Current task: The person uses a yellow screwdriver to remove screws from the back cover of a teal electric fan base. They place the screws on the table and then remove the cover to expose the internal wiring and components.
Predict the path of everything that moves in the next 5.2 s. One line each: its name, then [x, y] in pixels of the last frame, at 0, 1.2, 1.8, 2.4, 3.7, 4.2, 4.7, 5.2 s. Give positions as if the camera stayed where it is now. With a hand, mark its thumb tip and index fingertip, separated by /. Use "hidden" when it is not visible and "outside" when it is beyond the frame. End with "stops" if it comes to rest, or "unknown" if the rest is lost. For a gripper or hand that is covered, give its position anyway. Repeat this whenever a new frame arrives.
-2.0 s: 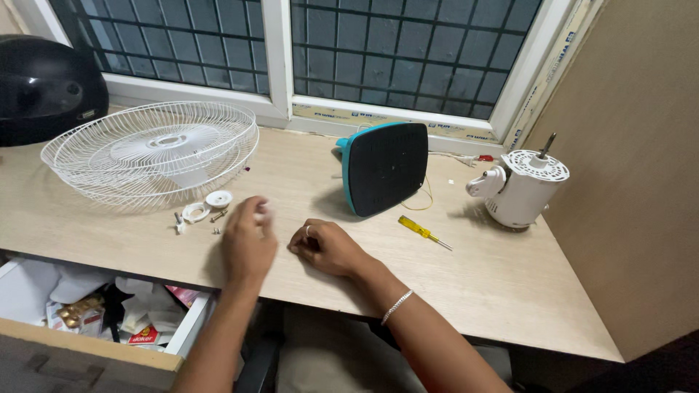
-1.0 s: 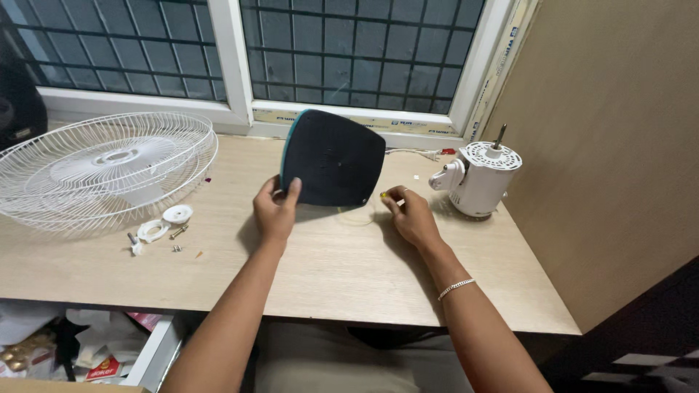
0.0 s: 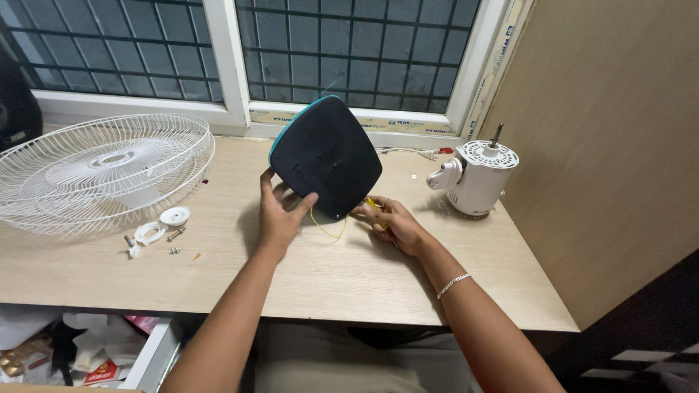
teal fan base with black cover: [325, 158] [338, 162] [334, 162] [326, 163] [321, 170] stops
yellow screwdriver: [374, 206] [383, 213] [405, 185] [401, 192] [396, 194] [401, 189] [397, 195] [401, 189]
left hand: [316, 197]/[276, 167] [330, 223]/[308, 184] [328, 217]/[304, 185] [308, 207]/[291, 185] [323, 201]/[296, 189] stops
right hand: [365, 209]/[360, 199] [374, 191]/[377, 202] [411, 180]/[410, 185] [414, 182]/[403, 193] [413, 188]/[396, 193] [416, 173]/[411, 182] [411, 177]/[400, 187] [415, 175]/[405, 185]

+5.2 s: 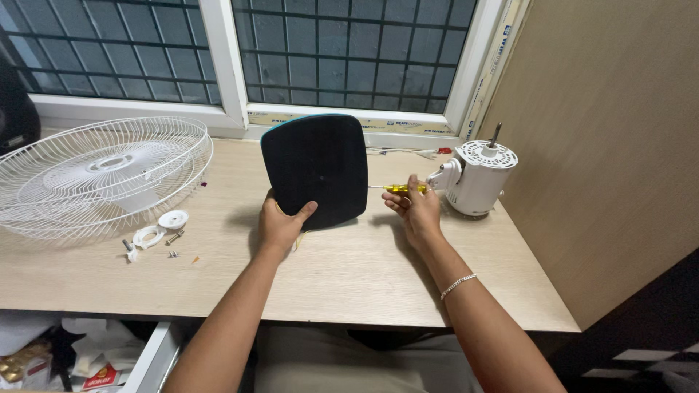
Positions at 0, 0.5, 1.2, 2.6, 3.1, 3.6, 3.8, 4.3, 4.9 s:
teal fan base with black cover: [316, 171] [330, 165] stops
yellow screwdriver: [399, 189] [370, 207] [352, 222] [355, 222] [351, 227] [344, 229] [342, 231] [338, 229] [344, 229]
left hand: [318, 204]/[293, 194] [318, 221]/[300, 186] [321, 228]/[308, 185] stops
right hand: [414, 175]/[403, 185] [368, 195]/[379, 202] [344, 218]/[345, 218] [348, 215]/[348, 218] [338, 229]/[341, 222] [340, 233]/[337, 224] [340, 236]/[337, 227] [338, 233]/[336, 233] [335, 233]/[340, 222]

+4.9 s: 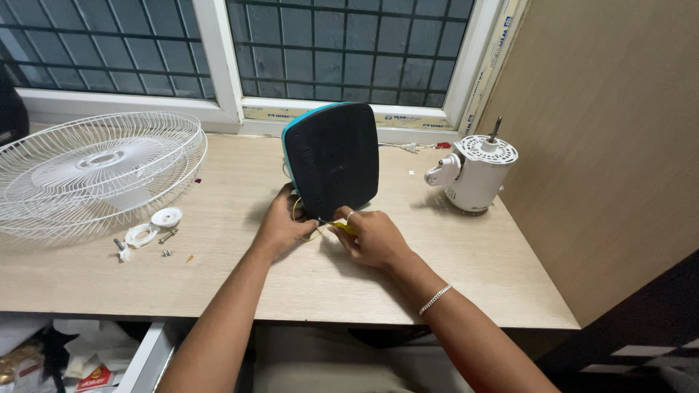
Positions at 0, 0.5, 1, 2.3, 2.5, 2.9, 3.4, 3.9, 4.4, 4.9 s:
teal fan base with black cover: [331, 160] [328, 159] [328, 159] [329, 159] [329, 159] [328, 159] [329, 160] [341, 168] [363, 180] [370, 186]
yellow screwdriver: [341, 227] [339, 224] [338, 222] [342, 225] [337, 224] [337, 224] [338, 226] [357, 231] [383, 258] [386, 267]
left hand: [318, 223]/[305, 183] [318, 221]/[300, 182] [317, 221]/[300, 181] [317, 221]/[298, 182] [317, 223]/[301, 187] [318, 223]/[301, 185] [317, 224]/[299, 186] [329, 234]/[315, 190] [343, 250]/[326, 205] [346, 254]/[333, 219]
right hand: [331, 231]/[336, 219] [330, 224]/[350, 233] [331, 226]/[346, 230] [329, 224]/[345, 227] [329, 227]/[346, 232] [331, 230]/[343, 227] [329, 231]/[341, 229] [343, 237]/[358, 220] [367, 264]/[380, 255] [380, 274]/[385, 266]

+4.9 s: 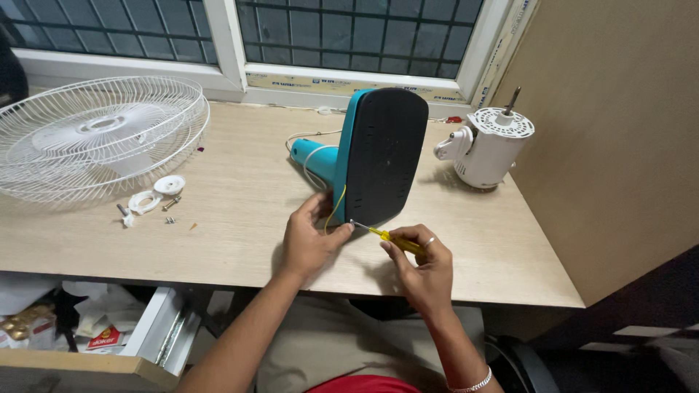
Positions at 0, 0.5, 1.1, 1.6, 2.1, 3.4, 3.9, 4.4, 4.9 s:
yellow screwdriver: [391, 238] [394, 242] [380, 247] stops
left hand: [350, 224]/[338, 189] [354, 220]/[342, 196] [351, 211]/[341, 201] [349, 208]/[342, 205] [348, 208]/[339, 203] stops
right hand: [385, 245]/[390, 237] [389, 241]/[396, 237] [381, 255]/[382, 247] [385, 244]/[385, 245] [381, 254]/[378, 239] stops

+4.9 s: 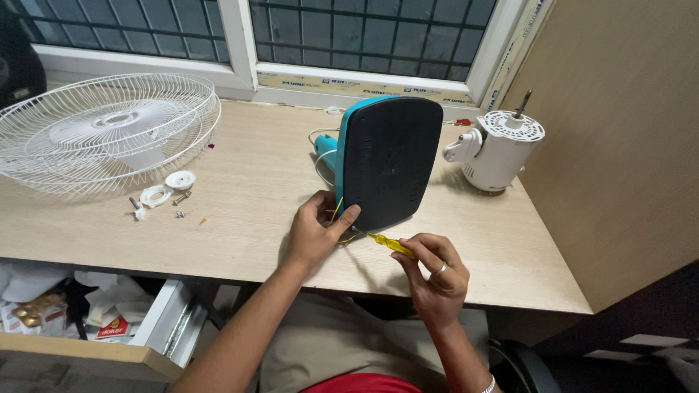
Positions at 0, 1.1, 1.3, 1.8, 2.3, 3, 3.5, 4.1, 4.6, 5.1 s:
yellow screwdriver: [387, 242] [391, 238] [392, 236] [387, 240] [390, 241] [392, 240] [399, 235] stops
left hand: [360, 208]/[348, 206] [363, 209]/[348, 205] [363, 210]/[350, 208] [362, 210]/[348, 205] [363, 210]/[348, 207] [360, 213]/[325, 180] [364, 228]/[366, 216] [370, 230]/[368, 222] stops
right hand: [394, 255]/[399, 240] [405, 252]/[415, 234] [411, 251]/[416, 231] [408, 253]/[408, 238] [401, 256]/[418, 231] [409, 251]/[419, 230] [413, 249]/[419, 233] [415, 248]/[428, 229] [402, 252]/[415, 231] [404, 251]/[416, 230]

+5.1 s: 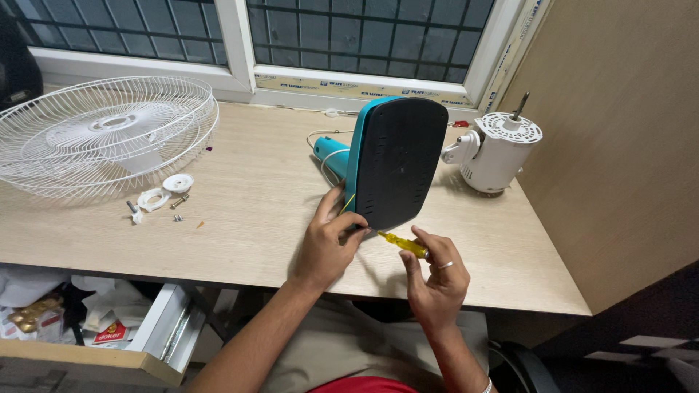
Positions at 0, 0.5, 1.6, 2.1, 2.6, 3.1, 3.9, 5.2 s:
right hand: [401, 253]/[413, 231] [409, 250]/[418, 227] [416, 252]/[422, 227] [415, 253]/[423, 229] [405, 256]/[419, 236] [408, 256]/[419, 231] [410, 253]/[420, 234] [420, 251]/[427, 226]

